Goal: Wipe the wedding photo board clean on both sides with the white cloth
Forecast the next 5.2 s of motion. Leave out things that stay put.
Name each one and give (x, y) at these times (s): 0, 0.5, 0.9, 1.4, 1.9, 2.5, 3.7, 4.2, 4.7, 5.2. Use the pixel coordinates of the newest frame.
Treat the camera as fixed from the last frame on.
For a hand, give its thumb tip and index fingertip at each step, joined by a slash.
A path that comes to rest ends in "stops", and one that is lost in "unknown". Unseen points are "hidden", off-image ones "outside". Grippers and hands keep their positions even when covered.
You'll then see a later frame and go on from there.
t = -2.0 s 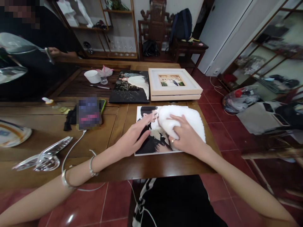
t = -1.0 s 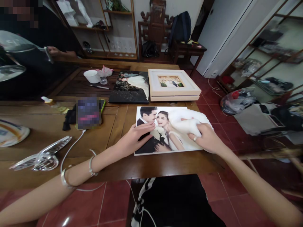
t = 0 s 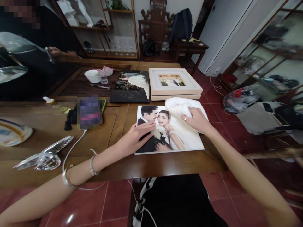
wedding photo board: (167, 128) (167, 128) (167, 128) (167, 128) (167, 128) (167, 128) (164, 133) (161, 139) (170, 128) (175, 122)
white fluffy cloth: (186, 110) (192, 132) (189, 142) (180, 112) (183, 152) (175, 112) (167, 140) (169, 144) (186, 146) (198, 147)
left hand: (152, 134)/(158, 128) (152, 134)/(159, 127) (152, 135)/(159, 127) (152, 135)/(158, 127) (152, 135)/(157, 129) (146, 125)/(151, 115) (130, 110)/(129, 111) (125, 110)/(126, 112) (145, 121)/(140, 109) (143, 118)/(147, 116)
right hand: (182, 115)/(184, 117) (189, 148)/(196, 154) (188, 159)/(190, 164) (172, 120)/(174, 122) (183, 176)/(181, 182) (163, 120)/(162, 119) (149, 163)/(155, 166) (167, 174)/(158, 146) unknown

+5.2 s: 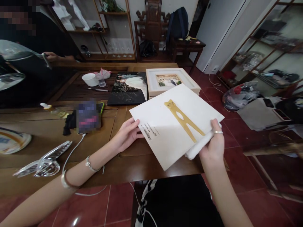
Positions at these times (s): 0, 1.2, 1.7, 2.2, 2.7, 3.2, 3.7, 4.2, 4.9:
wedding photo board: (174, 122) (162, 138) (162, 137) (161, 133) (161, 132) (164, 130) stops
white fluffy cloth: (198, 148) (242, 112) (192, 128) (190, 126) (190, 127) (191, 122) (186, 115) (195, 138) (189, 119)
left hand: (141, 120)/(146, 118) (133, 115)/(136, 120) (137, 115)/(137, 119) (147, 129)/(132, 111) (150, 133)/(138, 112) (151, 138)/(150, 120) (151, 138)/(151, 120) unknown
right hand: (213, 118)/(205, 117) (230, 128)/(230, 130) (188, 144)/(189, 153) (182, 143)/(184, 149) (181, 141)/(184, 148) (183, 135)/(188, 142) (180, 128)/(179, 131) (194, 159)/(194, 166) (184, 131)/(181, 135)

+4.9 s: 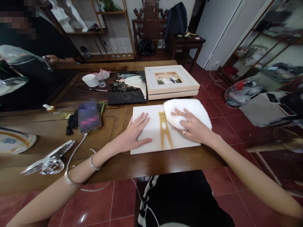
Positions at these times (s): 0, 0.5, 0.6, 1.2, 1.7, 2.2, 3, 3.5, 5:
white fluffy cloth: (187, 115) (196, 140) (192, 133) (180, 119) (176, 140) (171, 118) (169, 118) (171, 136) (171, 117)
right hand: (183, 128)/(181, 132) (197, 159)/(197, 168) (190, 149)/(194, 157) (170, 130)/(169, 135) (171, 162)/(168, 163) (162, 133)/(158, 134) (162, 130)/(157, 131) (158, 156)/(154, 154) (164, 129)/(160, 127)

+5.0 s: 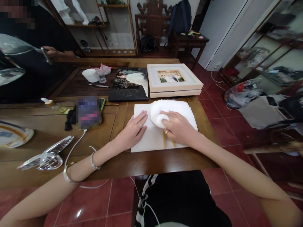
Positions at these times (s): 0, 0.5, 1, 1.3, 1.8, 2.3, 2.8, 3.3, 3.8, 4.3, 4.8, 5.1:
white fluffy cloth: (173, 116) (151, 106) (185, 106) (191, 118) (194, 133) (186, 110) (198, 140) (183, 108) (195, 139) (186, 123) (184, 119) (190, 143)
left hand: (146, 127)/(150, 116) (146, 126)/(151, 123) (146, 127)/(150, 117) stops
right hand: (166, 128)/(162, 126) (142, 114)/(141, 115) (176, 111)/(180, 114) (186, 133)/(187, 139) (187, 152)/(192, 158) (179, 121)/(176, 122) (208, 158)/(198, 165) (182, 120)/(172, 117) (201, 158)/(189, 161) (187, 138)/(177, 138) (181, 134)/(171, 134) (191, 164)/(182, 168)

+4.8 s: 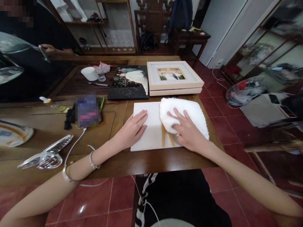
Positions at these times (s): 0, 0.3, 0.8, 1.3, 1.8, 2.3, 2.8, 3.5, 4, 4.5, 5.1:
white fluffy cloth: (184, 117) (190, 142) (182, 116) (178, 121) (177, 132) (170, 113) (175, 134) (157, 131) (180, 108) (151, 106) (194, 117)
right hand: (181, 133)/(171, 133) (191, 163)/(182, 167) (183, 130)/(172, 130) (174, 137)/(165, 138) (178, 150)/(168, 153) (162, 125)/(155, 124) (178, 152)/(167, 155) (148, 150)/(143, 149) (190, 125)/(181, 127) (152, 118)/(143, 120) (196, 132)/(189, 136)

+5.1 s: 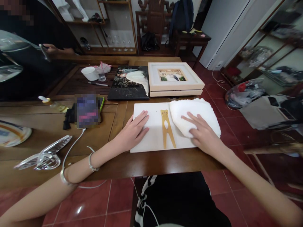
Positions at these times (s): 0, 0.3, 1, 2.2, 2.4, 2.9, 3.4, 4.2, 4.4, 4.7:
white fluffy cloth: (194, 118) (200, 138) (186, 109) (177, 110) (181, 120) (186, 142) (174, 109) (174, 129) (172, 117) (172, 115)
right hand: (197, 133)/(190, 138) (208, 157)/(200, 165) (185, 121)/(175, 121) (171, 120)/(163, 120) (178, 135)/(171, 137) (185, 164)/(184, 169) (164, 120)/(163, 120) (170, 150)/(166, 150) (163, 132)/(160, 132) (162, 130)/(158, 130)

